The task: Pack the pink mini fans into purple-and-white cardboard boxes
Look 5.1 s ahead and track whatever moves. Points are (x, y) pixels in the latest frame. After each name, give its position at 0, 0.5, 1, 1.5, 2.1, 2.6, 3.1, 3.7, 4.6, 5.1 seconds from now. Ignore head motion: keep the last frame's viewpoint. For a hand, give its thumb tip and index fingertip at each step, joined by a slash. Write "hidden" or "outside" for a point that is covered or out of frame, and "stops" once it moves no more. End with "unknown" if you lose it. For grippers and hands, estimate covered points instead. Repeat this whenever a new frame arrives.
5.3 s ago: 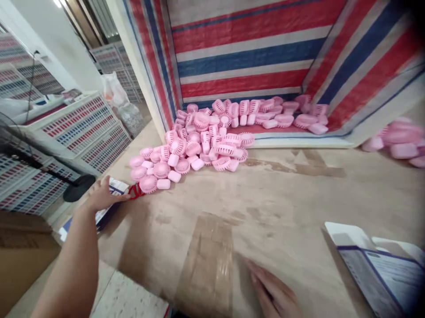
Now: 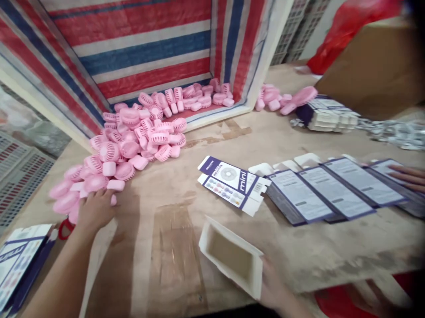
purple-and-white cardboard box: hidden hidden (215, 221) (290, 193) stops
purple-and-white cardboard box: (232, 184) (232, 184) (232, 184) (229, 186) (227, 184) (265, 233) (240, 226) (251, 244) (211, 256) (207, 241)
pink mini fan: (90, 205) (144, 210) (214, 217) hidden hidden hidden hidden hidden hidden hidden

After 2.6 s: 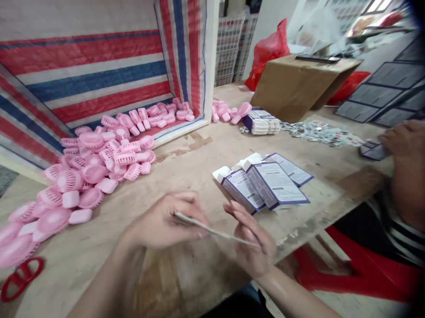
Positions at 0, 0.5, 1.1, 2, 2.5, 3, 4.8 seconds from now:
purple-and-white cardboard box: (212, 231) (190, 230) (204, 243) (186, 268) (184, 254) (190, 247) (247, 189)
pink mini fan: hidden hidden hidden hidden (69, 183) (147, 258) hidden
left hand: (210, 234)/(206, 233) (199, 227)/(189, 222) (203, 244)/(211, 244) (168, 264)/(171, 242) (72, 193)/(69, 191) (157, 276)/(150, 218) unknown
right hand: (247, 231)/(236, 215) (232, 243)/(228, 217) (221, 242)/(213, 225) (198, 288)/(192, 249) (198, 270)/(185, 243) (190, 272)/(183, 241) unknown

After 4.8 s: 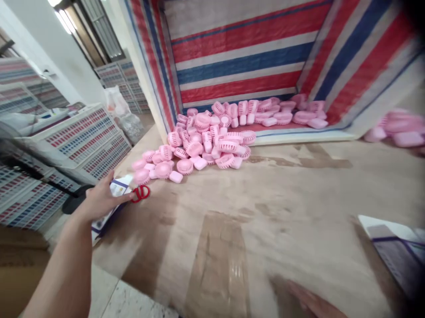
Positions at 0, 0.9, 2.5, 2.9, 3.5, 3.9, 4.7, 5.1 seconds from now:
purple-and-white cardboard box: hidden (366, 310) (260, 276) (265, 249) (255, 266) (278, 260) (408, 275) (408, 275)
purple-and-white cardboard box: hidden (169, 211) (169, 211) (169, 211) (169, 211) (169, 211) (169, 211) (226, 225)
pink mini fan: (167, 171) (167, 171) (179, 170) (280, 275) (291, 278) (327, 276) hidden hidden

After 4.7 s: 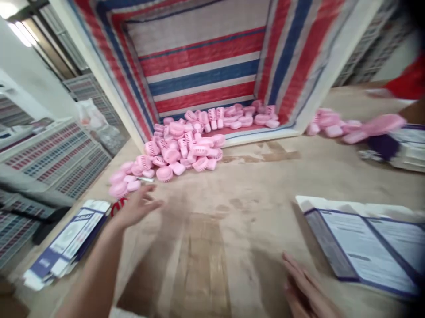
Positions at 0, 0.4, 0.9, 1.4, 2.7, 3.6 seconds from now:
purple-and-white cardboard box: (66, 243) (123, 238) (230, 228) (293, 260) (256, 266) (259, 256)
right hand: (285, 287)/(279, 263) (280, 289)/(260, 273) (286, 272)/(281, 253) outside/(388, 287) (275, 313)/(291, 268) (254, 288)/(258, 260)

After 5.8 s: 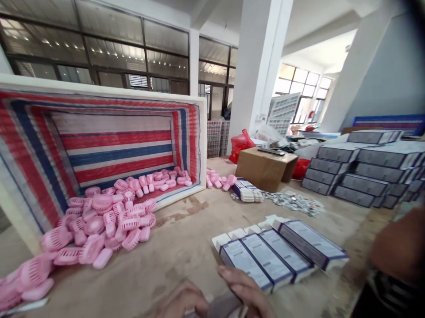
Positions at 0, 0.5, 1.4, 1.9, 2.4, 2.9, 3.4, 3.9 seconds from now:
purple-and-white cardboard box: (224, 307) outside outside outside outside outside outside outside
right hand: (248, 306)/(233, 288) outside/(209, 301) (229, 316)/(218, 284) unknown

